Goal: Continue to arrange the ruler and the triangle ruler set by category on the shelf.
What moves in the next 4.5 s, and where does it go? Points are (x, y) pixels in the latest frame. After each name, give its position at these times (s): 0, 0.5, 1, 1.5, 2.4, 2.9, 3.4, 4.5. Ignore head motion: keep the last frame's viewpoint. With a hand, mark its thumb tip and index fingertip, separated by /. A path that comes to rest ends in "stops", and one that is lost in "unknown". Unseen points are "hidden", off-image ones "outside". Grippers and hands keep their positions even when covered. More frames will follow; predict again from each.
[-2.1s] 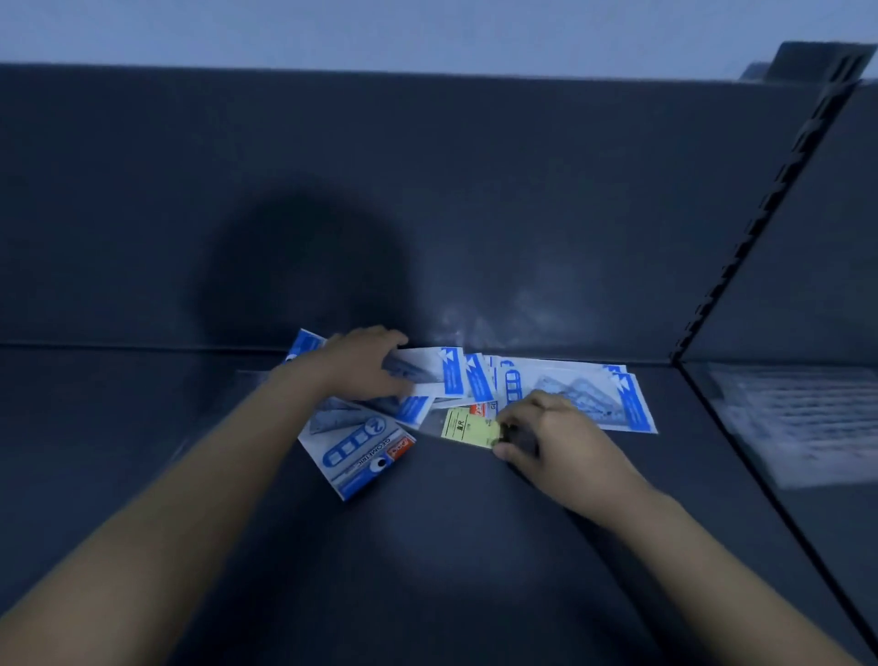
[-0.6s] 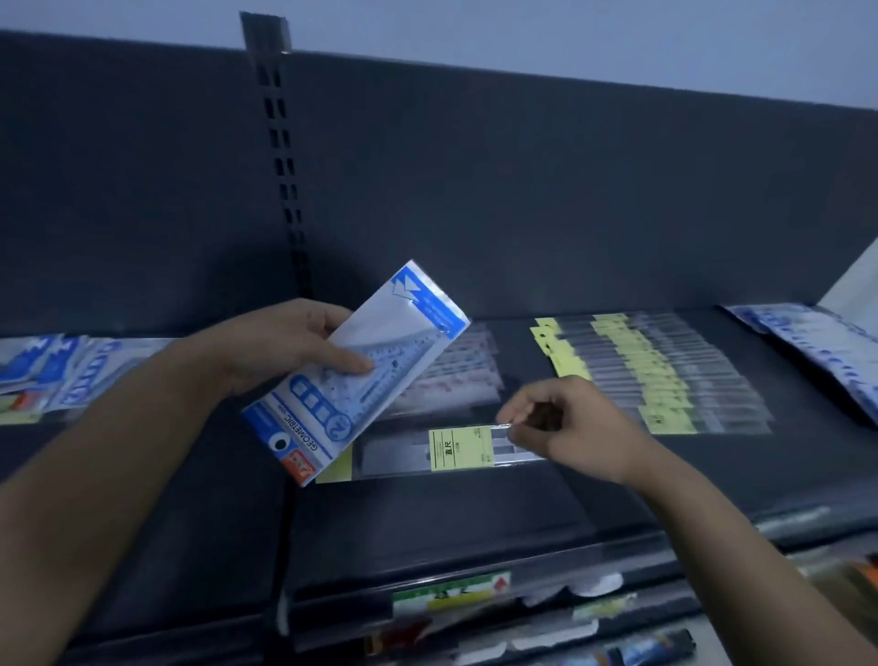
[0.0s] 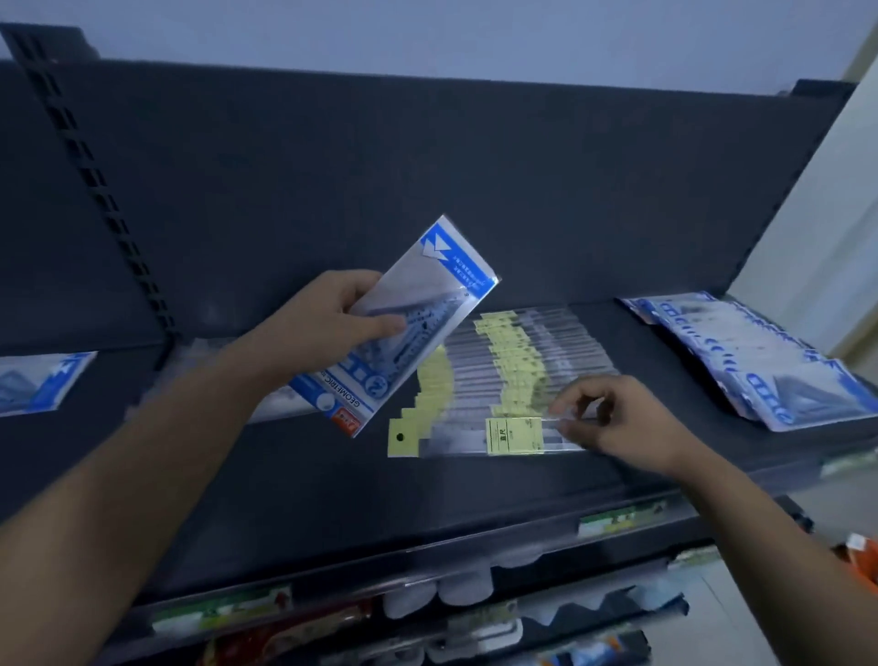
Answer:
blue triangle ruler set pack: (394, 327) (568, 400) (832, 398) (846, 414) hidden hidden hidden hidden
yellow-label ruler: (487, 435) (565, 427) (565, 427) (565, 427) hidden hidden hidden hidden
blue triangle ruler set pack: (30, 384) (30, 384) (30, 384) (30, 384) (30, 384) (30, 384) (30, 377) (40, 409)
left hand: (405, 318)/(411, 309) (571, 392)/(549, 389) (813, 399)/(796, 370) (829, 401)/(773, 361) outside/(78, 595) outside outside outside
right hand: (555, 425)/(552, 420) (644, 397)/(641, 336) (852, 383)/(869, 364) (851, 384)/(824, 358) (350, 546)/(314, 471) outside outside outside/(13, 382)

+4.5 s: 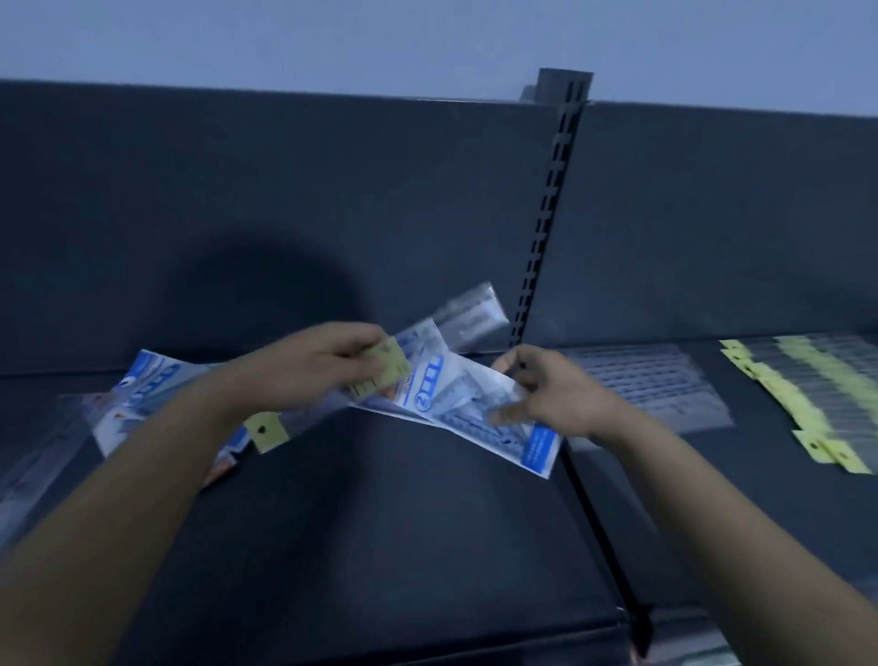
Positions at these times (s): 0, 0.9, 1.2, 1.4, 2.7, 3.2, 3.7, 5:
blue triangle ruler set pack: (466, 408) (825, 469) outside outside outside outside hidden hidden
yellow-label ruler: (380, 368) (814, 389) outside outside outside outside hidden hidden
blue triangle ruler set pack: (162, 384) hidden hidden hidden hidden hidden hidden (214, 399)
left hand: (386, 364)/(384, 379) (832, 394)/(834, 390) outside outside outside outside outside/(877, 486) (43, 463)/(22, 427)
right hand: (491, 424)/(495, 386) outside outside outside outside outside outside (172, 431)/(228, 368)

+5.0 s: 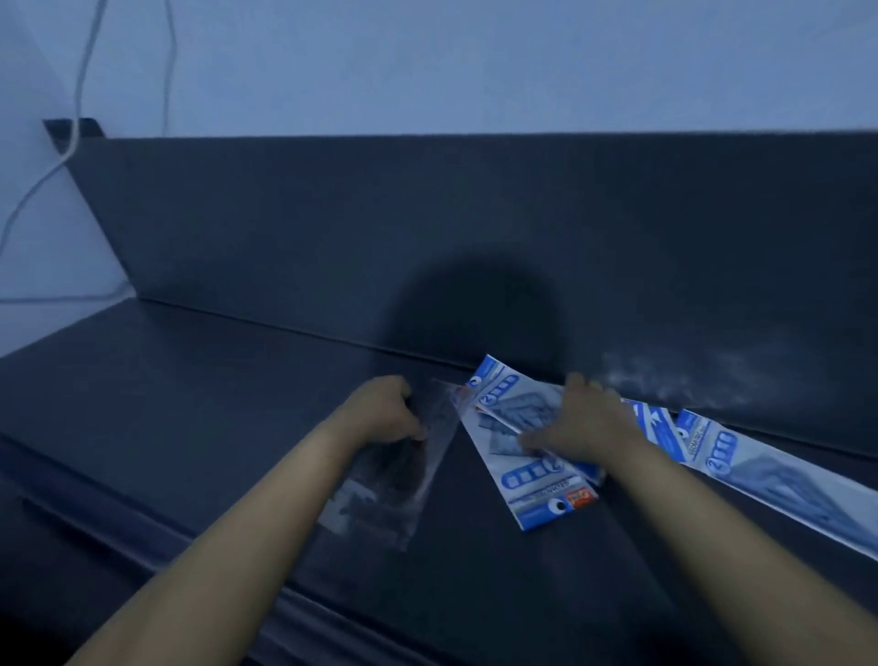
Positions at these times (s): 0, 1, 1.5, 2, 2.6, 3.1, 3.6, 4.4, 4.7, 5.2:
blue triangle ruler set pack: (535, 416) outside hidden hidden hidden hidden outside hidden hidden hidden
clear ruler in sleeve: (398, 460) outside hidden hidden hidden outside outside hidden hidden hidden
left hand: (422, 433)/(405, 397) outside unknown
right hand: (519, 440)/(561, 392) outside unknown

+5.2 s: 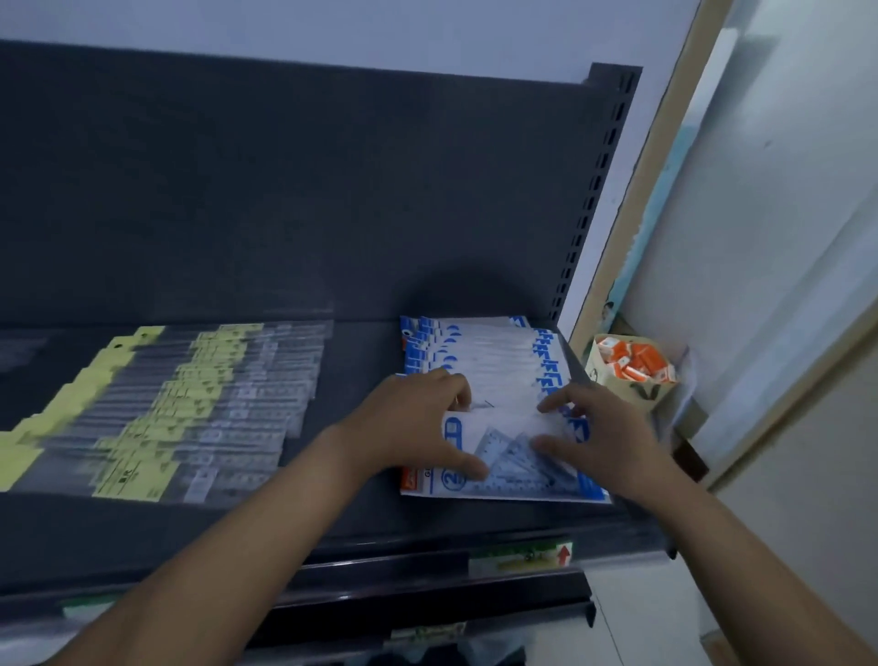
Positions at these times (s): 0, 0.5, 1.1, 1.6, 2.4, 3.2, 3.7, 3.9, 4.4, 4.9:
blue triangle ruler set pack: (505, 459) (502, 447) (480, 447) stops
left hand: (492, 471)/(470, 409) (485, 452)/(471, 384) outside unknown
right hand: (530, 437)/(538, 411) (522, 420)/(507, 395) (62, 526)/(79, 405) outside outside outside outside outside outside outside

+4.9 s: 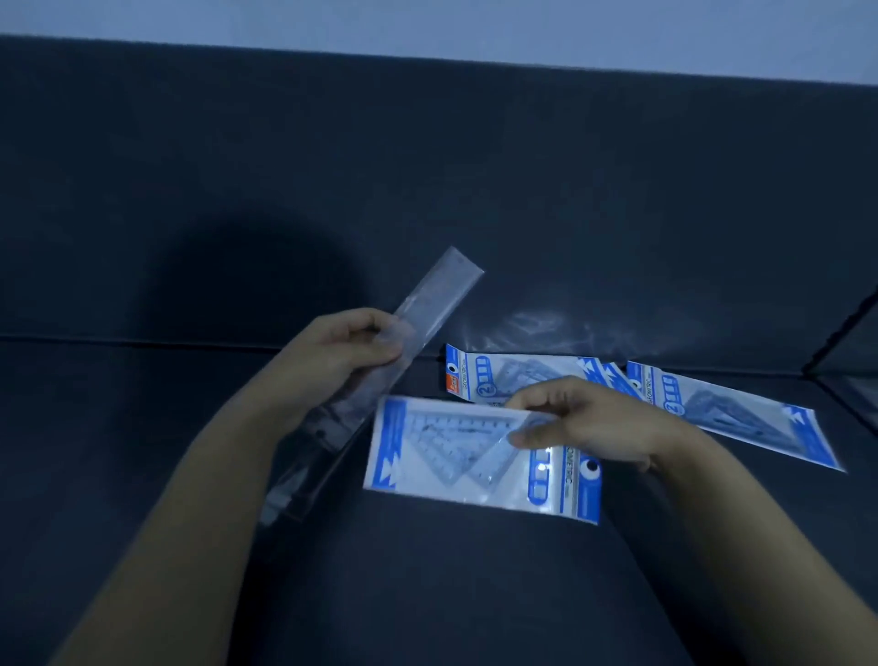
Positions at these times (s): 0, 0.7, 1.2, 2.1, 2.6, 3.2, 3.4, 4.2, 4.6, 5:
clear ruler in sleeve: (395, 347) (407, 458) (821, 454) outside outside outside outside hidden hidden hidden
blue triangle ruler set pack: (483, 457) (505, 490) (505, 490) (505, 490) (505, 490) (505, 490) (505, 490) (505, 490) (498, 497) (489, 492)
clear ruler in sleeve: (305, 478) (305, 478) (305, 478) (305, 478) (305, 478) (305, 478) (305, 478) (305, 478) (330, 438) (309, 442)
left hand: (399, 351)/(412, 344) (418, 461)/(411, 452) (762, 453)/(768, 443) outside outside outside outside outside/(347, 591) (349, 468)/(327, 443) (320, 433)/(339, 400)
right hand: (506, 442)/(495, 437) (472, 473)/(460, 413) outside outside outside outside outside (549, 618)/(528, 538) (438, 487)/(452, 436) (422, 479)/(449, 421)

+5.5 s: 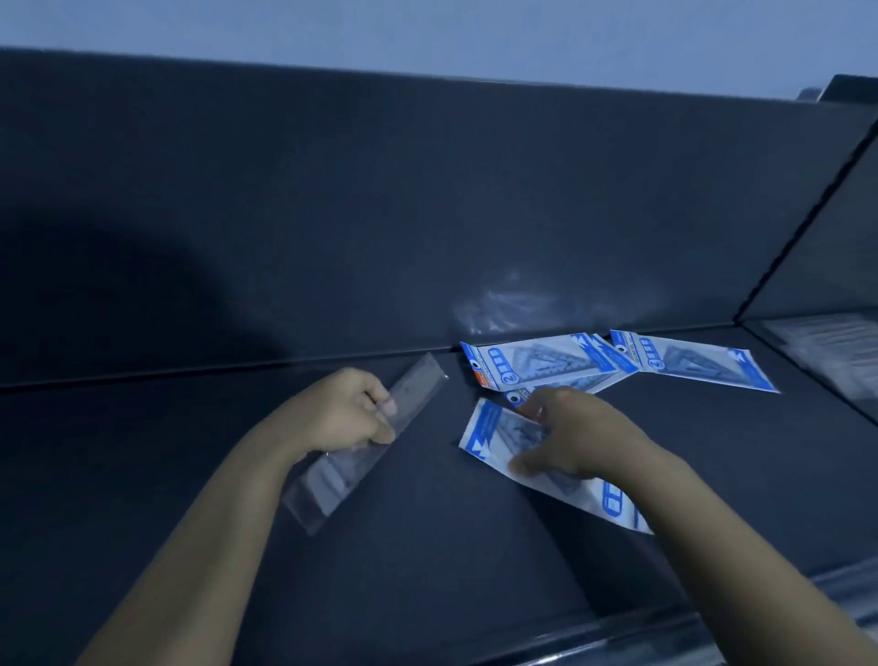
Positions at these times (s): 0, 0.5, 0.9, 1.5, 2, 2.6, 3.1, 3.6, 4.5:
blue triangle ruler set pack: (556, 464) (598, 481) outside outside outside outside outside outside outside
clear ruler in sleeve: (366, 442) (435, 401) (751, 371) outside outside hidden hidden hidden hidden
left hand: (393, 435)/(395, 417) (454, 390)/(464, 383) (763, 382)/(778, 371) outside outside outside outside outside outside
right hand: (508, 464)/(523, 418) (572, 442)/(558, 422) outside/(872, 455) outside outside outside outside outside outside

